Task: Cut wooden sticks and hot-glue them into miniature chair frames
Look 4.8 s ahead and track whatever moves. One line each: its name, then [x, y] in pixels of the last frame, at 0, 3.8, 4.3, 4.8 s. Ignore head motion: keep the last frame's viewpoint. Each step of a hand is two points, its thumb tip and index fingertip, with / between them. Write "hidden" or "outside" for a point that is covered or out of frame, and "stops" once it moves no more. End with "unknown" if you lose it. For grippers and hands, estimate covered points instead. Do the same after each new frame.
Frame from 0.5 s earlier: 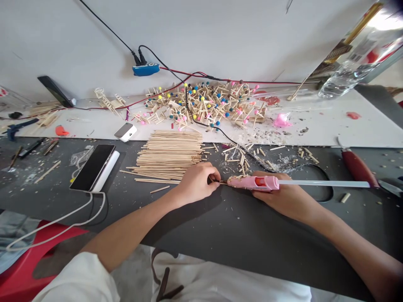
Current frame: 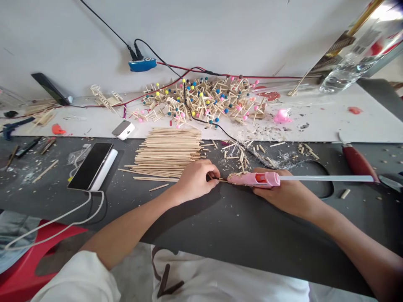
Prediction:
pink hot glue gun: [256, 180] hidden [266, 179] [267, 178]

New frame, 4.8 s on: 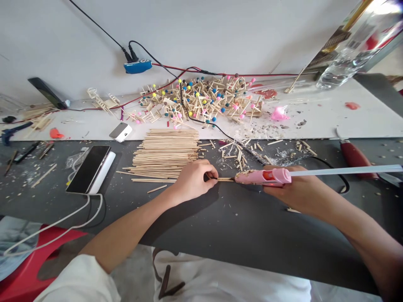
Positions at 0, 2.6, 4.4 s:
pink hot glue gun: [265, 177] [269, 177] [293, 150]
right hand: [281, 182]/[277, 195] [286, 182]/[283, 192] [277, 162]/[283, 163]

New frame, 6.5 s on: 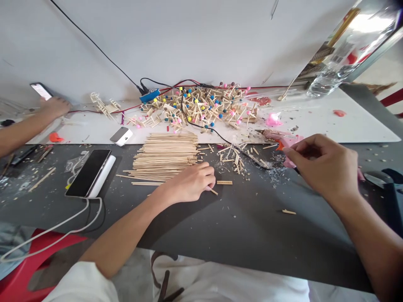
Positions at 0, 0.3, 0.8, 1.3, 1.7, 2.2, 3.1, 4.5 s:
short wooden stick: [213, 191] [225, 191] [229, 185] [229, 183] hidden hidden hidden hidden
left hand: [211, 186]/[208, 191] [220, 186]/[219, 191] [225, 185]/[228, 185] [225, 182]/[224, 183] [222, 178]/[221, 182] [223, 180]/[220, 184] [218, 173]/[218, 178] [217, 174]/[219, 178]
right hand: [287, 152]/[297, 155] [242, 191]/[242, 194] [236, 186]/[236, 189] [238, 182]/[237, 187] [237, 183]/[235, 185] stops

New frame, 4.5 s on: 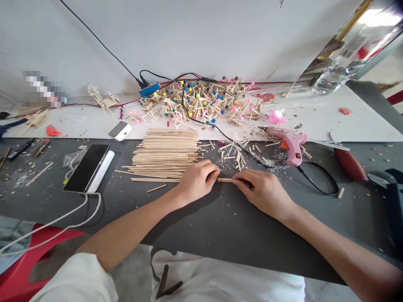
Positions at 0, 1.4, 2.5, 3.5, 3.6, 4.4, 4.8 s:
left hand: [218, 171]/[219, 175] [219, 176]/[221, 177] [220, 175]/[221, 178] [221, 175]/[220, 179] [221, 175]/[220, 179] [222, 180]/[221, 183] [223, 181]/[220, 185]

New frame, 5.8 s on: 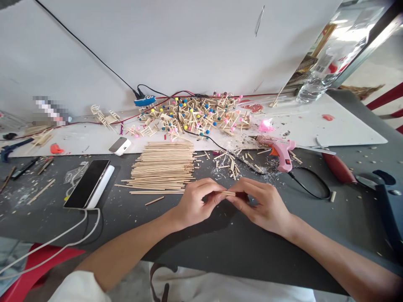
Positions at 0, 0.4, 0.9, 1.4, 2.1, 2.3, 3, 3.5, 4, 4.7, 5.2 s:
small panel of glued short sticks: [228, 194] [227, 193] [227, 194] [224, 191] [222, 204] [222, 206] [225, 205] [225, 202] stops
left hand: [225, 195]/[227, 194] [229, 197]/[227, 197] [228, 197]/[224, 198] [223, 194]/[222, 194] [228, 206]/[211, 211] [228, 211]/[211, 214] [226, 208]/[212, 214] [227, 207]/[213, 212] [226, 206]/[212, 212] [226, 203]/[217, 208] [225, 203]/[210, 210]
right hand: [230, 196]/[228, 198] [231, 194]/[228, 195] [230, 196]/[225, 193] [229, 192]/[225, 192] [225, 207]/[225, 209] [226, 208]/[225, 213] [229, 208]/[229, 216] [230, 202]/[228, 210] [229, 204]/[229, 212] [228, 201]/[233, 213] [226, 202]/[235, 213]

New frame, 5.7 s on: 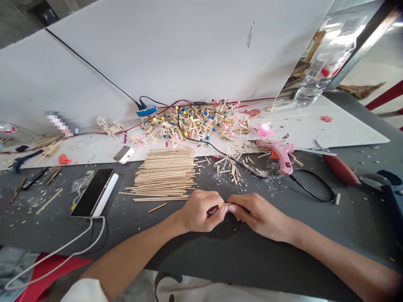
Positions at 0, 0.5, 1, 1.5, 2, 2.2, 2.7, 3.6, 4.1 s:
left hand: [227, 209]/[218, 214] [228, 208]/[214, 214] [228, 207]/[214, 214] [228, 208]/[218, 215] [227, 206]/[212, 214] stops

